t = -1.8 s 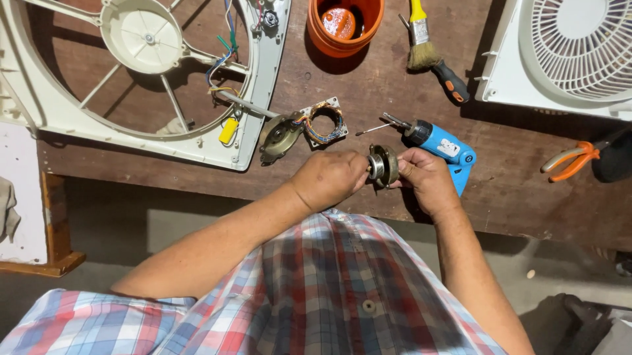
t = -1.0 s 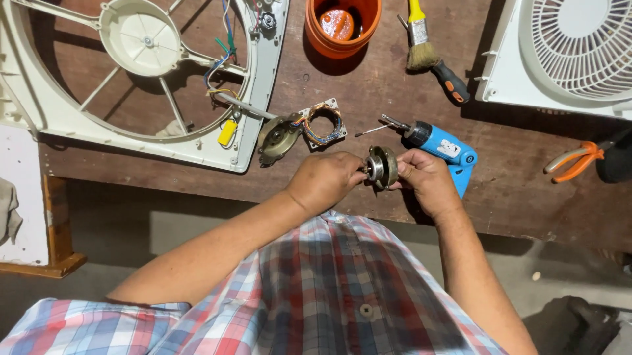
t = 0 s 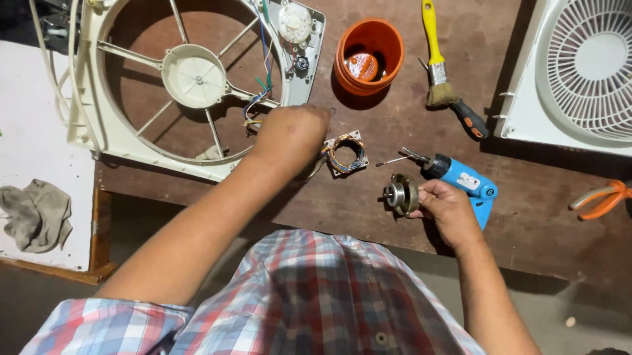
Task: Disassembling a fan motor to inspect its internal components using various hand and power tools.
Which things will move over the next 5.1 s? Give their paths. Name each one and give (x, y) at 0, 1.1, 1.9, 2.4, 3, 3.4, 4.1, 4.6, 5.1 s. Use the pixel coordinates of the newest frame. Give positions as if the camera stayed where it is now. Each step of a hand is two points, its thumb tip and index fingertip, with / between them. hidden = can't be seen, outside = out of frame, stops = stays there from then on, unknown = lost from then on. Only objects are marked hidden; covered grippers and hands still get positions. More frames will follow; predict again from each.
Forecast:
left hand: (322, 123)/(316, 128) (304, 109)/(307, 111) (388, 195)/(385, 185) (376, 188)/(378, 189) (383, 189)/(383, 196) (375, 194)/(379, 195) (382, 202)/(380, 194) stops

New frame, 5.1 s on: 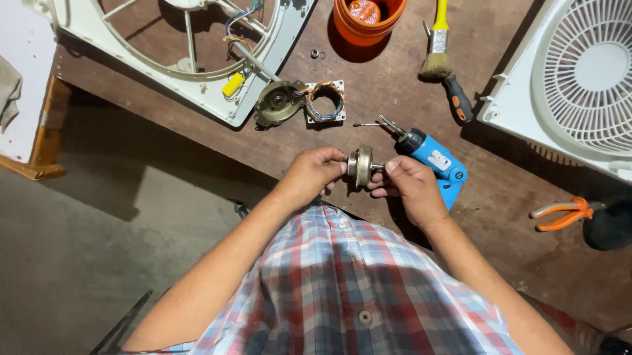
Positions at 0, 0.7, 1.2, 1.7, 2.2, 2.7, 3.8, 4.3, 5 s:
silver motor rotor with shaft: (353, 166) (344, 167) (370, 164) (363, 166) hidden hidden hidden hidden hidden
round metal motor end cap: (363, 166) (357, 167) (358, 163) (355, 162) (351, 167) (349, 161) (353, 165) (354, 175) (351, 167)
orange-handled needle-nose pliers: (577, 208) (577, 208) (577, 208) (577, 207) (572, 219) (399, 207) (390, 196) (393, 212) (418, 226)
left hand: (343, 167)/(347, 162) (344, 160)/(350, 160) (353, 168)/(351, 153) (347, 155)/(359, 145) (360, 147)/(356, 151) (356, 137)/(360, 150) (363, 143)/(363, 153) (361, 150)/(361, 151) (355, 143)/(358, 150)
right hand: (387, 163)/(380, 172) (370, 174)/(371, 162) (366, 171)/(370, 160) (540, 204)/(552, 208) (561, 217)/(560, 222) (391, 226)/(401, 224) (387, 210)/(395, 218) (388, 223)/(407, 234) (412, 237)/(414, 237)

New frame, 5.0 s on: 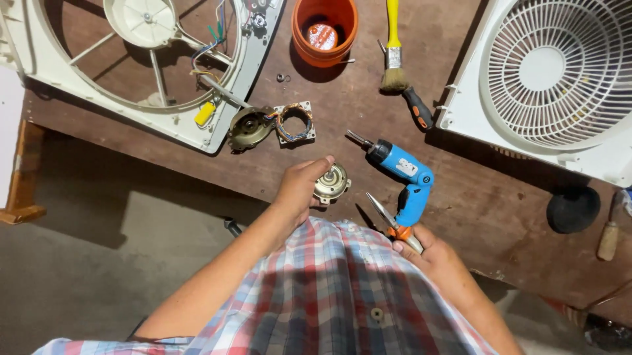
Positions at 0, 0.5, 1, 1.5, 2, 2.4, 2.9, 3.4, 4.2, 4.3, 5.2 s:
silver motor rotor with shaft: hidden hidden hidden hidden hidden hidden hidden (317, 178) (325, 181) (327, 183) (333, 181)
round metal motor end cap: (330, 181) (333, 184) (334, 187) (341, 194) (340, 193) (325, 178) (319, 178) (314, 169) (320, 168) (321, 169) (328, 165)
orange-handled needle-nose pliers: (400, 232) (369, 212) (370, 217) (383, 233) (383, 224) (467, 183) hidden hidden (457, 169) stops
screwdriver with black and orange handle: (418, 107) (418, 107) (418, 107) (418, 107) (418, 107) (418, 107) (428, 125) (442, 149) (371, 207) stops
left hand: (331, 159)/(336, 164) (335, 161)/(335, 169) (338, 169)/(336, 177) (348, 178)/(343, 193) (346, 177)/(341, 188) (321, 164)/(328, 159) (317, 179)/(321, 159) (313, 181)/(323, 151) (322, 180)/(327, 164) (323, 182)/(328, 166) (334, 179)/(320, 168)
right hand: (395, 244)/(397, 243) (371, 228)/(379, 226) (369, 230)/(380, 232) (383, 248)/(396, 252) (381, 242)/(390, 243) (459, 196)/(475, 208) (417, 103)/(423, 82) (428, 150)/(425, 133) (366, 205)/(356, 195) (364, 206)/(356, 196) (365, 212)/(368, 207)

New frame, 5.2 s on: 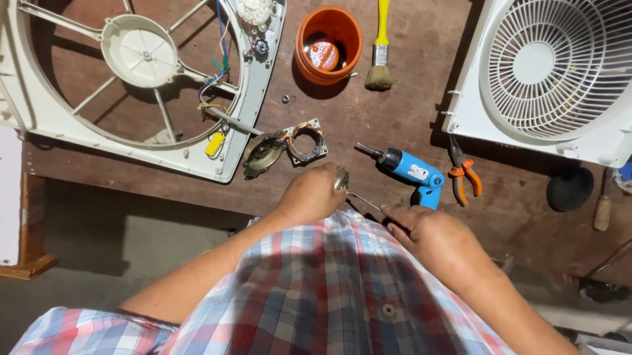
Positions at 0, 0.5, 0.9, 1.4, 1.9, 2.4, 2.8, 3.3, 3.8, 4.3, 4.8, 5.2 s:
silver motor rotor with shaft: (348, 196) (351, 194) (347, 192) (345, 192) (342, 191) (349, 183) (354, 183) (343, 200) (347, 222) (344, 207) (355, 209) (354, 220)
round metal motor end cap: (341, 180) (341, 180) (335, 186) (340, 184) (333, 184) (338, 179) (342, 185) (357, 199) (367, 222) (366, 205) (377, 197) (373, 208)
screwdriver with black and orange handle: (394, 220) (401, 217) (397, 181) (358, 129) (394, 127) (401, 138) stops
left hand: (349, 194)/(332, 183) (350, 193)/(335, 180) (343, 191)/(338, 175) (341, 192)/(335, 171) (339, 193)/(334, 170) (342, 189)/(339, 169) (337, 198)/(341, 166) (360, 215)/(352, 186) (358, 237)/(351, 207) (358, 227)/(349, 190) (365, 229)/(361, 192) (373, 236)/(360, 214)
right hand: (389, 227)/(388, 219) (391, 219)/(385, 206) (387, 185)/(378, 167) (353, 133)/(350, 122) (392, 135)/(393, 118) (345, 196)/(347, 177) (351, 188)/(353, 178) (360, 242)/(357, 173) (365, 255)/(365, 193) (361, 240)/(364, 177) (373, 231)/(373, 173) (369, 243)/(365, 182)

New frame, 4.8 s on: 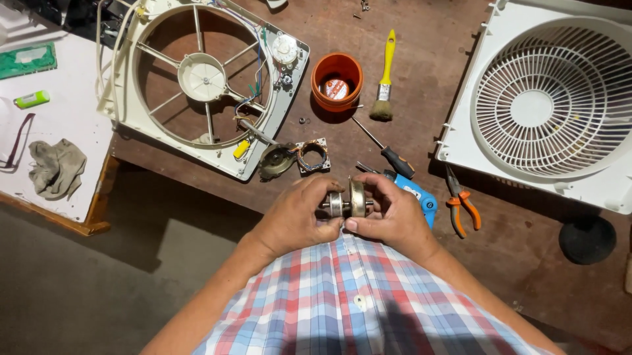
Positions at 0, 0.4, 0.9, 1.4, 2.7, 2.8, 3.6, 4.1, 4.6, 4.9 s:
silver motor rotor with shaft: (335, 204) (332, 213) (307, 189) (295, 188) (303, 220) (298, 217) (254, 203) (258, 201) (252, 205) (250, 205)
round metal motor end cap: (357, 199) (352, 207) (352, 165) (336, 140) (339, 135) stops
left hand: (342, 223)/(340, 190) (346, 229)/(340, 211) (310, 182)/(315, 184) (301, 197)/(310, 184) (310, 244)/(313, 198) (303, 242)/(308, 196) (252, 198)/(271, 198) (247, 220)/(264, 189) (248, 192)/(265, 207) (246, 189)/(257, 212)
right hand: (350, 227)/(359, 181) (345, 237)/(350, 186) (344, 186)/(359, 150) (340, 160)/(337, 122) (317, 227)/(315, 215) (312, 225)/(311, 213) (256, 208)/(263, 199) (267, 212)/(279, 204) (261, 215)/(272, 207) (259, 215)/(269, 206)

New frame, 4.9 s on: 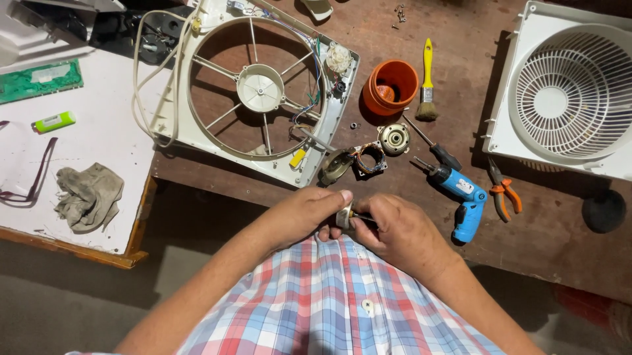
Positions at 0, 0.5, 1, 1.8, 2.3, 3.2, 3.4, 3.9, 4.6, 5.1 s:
silver motor rotor with shaft: (345, 214) (345, 211) (344, 210) (376, 203) (401, 210) (421, 199) (419, 203) (417, 209) (417, 211) (413, 215)
left hand: (349, 197)/(354, 220) (353, 194)/(356, 210) (350, 188)/(354, 207) (381, 183)/(383, 196) (408, 187)/(410, 211) (421, 205)/(418, 189) (418, 206)/(414, 193) (404, 208)/(409, 200) (397, 208)/(401, 202) (397, 210)/(395, 207)
right hand: (352, 223)/(360, 213) (352, 216)/(358, 204) (352, 213)/(356, 200) (386, 204)/(386, 194) (411, 215)/(409, 199) (421, 201)/(412, 198) (422, 204)/(411, 202) (425, 210)/(416, 214) (426, 214)/(418, 219) (422, 217)/(416, 216)

